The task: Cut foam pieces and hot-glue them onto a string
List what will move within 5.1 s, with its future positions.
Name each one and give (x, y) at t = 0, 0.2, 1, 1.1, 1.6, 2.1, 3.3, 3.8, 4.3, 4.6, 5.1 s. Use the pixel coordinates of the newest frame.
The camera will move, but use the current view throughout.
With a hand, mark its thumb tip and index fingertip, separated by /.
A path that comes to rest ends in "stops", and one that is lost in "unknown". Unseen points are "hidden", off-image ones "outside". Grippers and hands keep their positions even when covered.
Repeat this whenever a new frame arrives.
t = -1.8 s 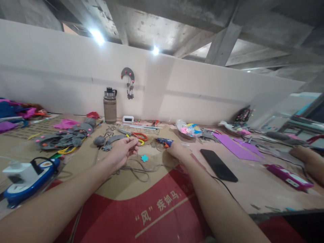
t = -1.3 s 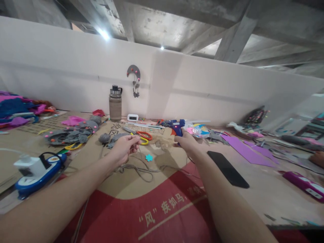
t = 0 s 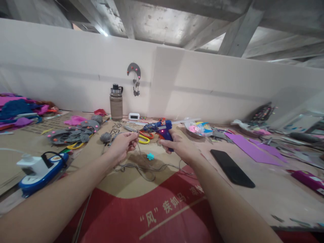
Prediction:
blue hot glue gun: hidden hidden (162, 129) (163, 129) (174, 133) hidden (181, 143) stops
teal foam flower: (150, 157) (150, 157) (150, 157) (150, 157) (150, 157) (150, 157) (150, 157) (150, 157) (151, 157) (148, 147) (148, 142)
thin grey string: (143, 168) (143, 168) (143, 168) (143, 168) (142, 168) (145, 168) (148, 168) (146, 168) (155, 169) (153, 169) (150, 169)
left hand: (140, 135)/(138, 138) (140, 134)/(138, 138) (140, 134)/(138, 139) (140, 134)/(138, 139) (145, 138)/(143, 143) (150, 142)/(146, 148) (154, 147)/(151, 154) (151, 141)/(151, 149) (153, 161)/(156, 159) (151, 145)/(150, 150) (151, 146)/(148, 141)

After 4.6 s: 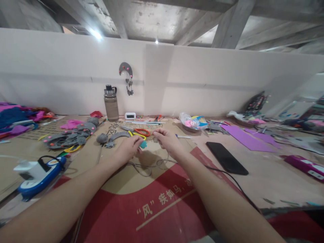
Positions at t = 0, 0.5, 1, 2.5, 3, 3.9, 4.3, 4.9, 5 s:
blue hot glue gun: (170, 138) (170, 138) (170, 138) (170, 138) (164, 139) (158, 127) (155, 132) stops
teal foam flower: (143, 144) (142, 140) (139, 141) (139, 142) (136, 141) (134, 138) stops
thin grey string: (148, 165) (146, 165) (145, 166) (142, 166) stops
left hand: (146, 142)/(145, 147) (146, 143)/(143, 138) (143, 140)/(141, 143) (142, 140)/(140, 143) (140, 138)/(139, 142) (139, 136)/(135, 138) stops
right hand: (153, 132)/(155, 135) (146, 140)/(148, 143) (150, 136)/(146, 138) unknown

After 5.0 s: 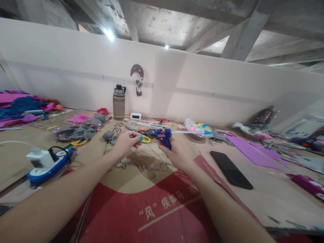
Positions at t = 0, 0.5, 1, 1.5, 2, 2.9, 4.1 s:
blue hot glue gun: (164, 135) (163, 135) (163, 135) (164, 134) (164, 134) (166, 134) (183, 145)
teal foam flower: (140, 138) (140, 138) (140, 138) (141, 138) (140, 137) (140, 136) (149, 142)
left hand: (143, 137)/(141, 139) (143, 137)/(141, 139) (143, 137)/(141, 139) (144, 137)/(140, 139) (143, 136)/(140, 138) (143, 135)/(140, 138) (150, 141)/(148, 142)
right hand: (161, 145)/(160, 138) (161, 145)/(160, 139) (161, 145)/(160, 139) (161, 144)/(161, 137) (161, 145)/(160, 138) (162, 144)/(162, 139) (156, 142)/(156, 144)

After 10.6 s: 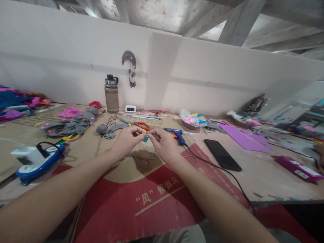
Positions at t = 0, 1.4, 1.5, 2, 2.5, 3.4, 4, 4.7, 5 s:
blue hot glue gun: (176, 134) (176, 134) (176, 134) (176, 134) (176, 134) (175, 125) (169, 120) (162, 121) (158, 124)
teal foam flower: (145, 138) (145, 137) (145, 135) (129, 117) (128, 113) (136, 120) (135, 127) (133, 121) (134, 122)
thin grey string: (143, 159) (143, 157) (142, 156) (133, 156) (136, 158) (136, 160) (136, 159) stops
left hand: (146, 135)/(146, 136) (146, 134)/(144, 136) (145, 132)/(144, 135) (125, 115)/(125, 116) (124, 112)/(125, 113) (134, 117)/(134, 119) (133, 123)/(133, 125) (130, 120)/(129, 122) (131, 121)/(131, 122)
right hand: (150, 135)/(149, 137) (152, 137)/(151, 137) (151, 136)/(151, 139) (142, 150)/(139, 153) (170, 125)/(168, 128) (173, 133)/(172, 130) (165, 131)/(167, 125) (159, 131)/(157, 127) (156, 133)/(156, 128)

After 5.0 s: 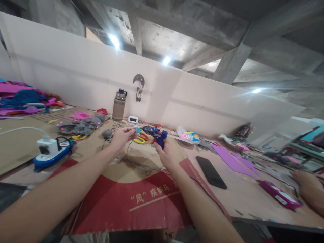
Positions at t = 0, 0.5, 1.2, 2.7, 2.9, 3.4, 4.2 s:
blue hot glue gun: (158, 135) (157, 135) (155, 136) (154, 136) (154, 137) (154, 137) (168, 143)
teal foam flower: (138, 130) (139, 132) (139, 133) (138, 132) (138, 133) (138, 132) (142, 138)
left hand: (136, 130)/(135, 130) (138, 130)/(137, 131) (139, 130)/(138, 131) (139, 130)/(137, 131) (139, 130)/(137, 131) (138, 129)/(137, 131) (143, 134)/(143, 134)
right hand: (156, 142)/(156, 138) (155, 143)/(154, 137) (154, 144)/(153, 138) (153, 144)/(153, 139) (153, 144)/(153, 139) (153, 144)/(153, 139) (168, 146)/(169, 146)

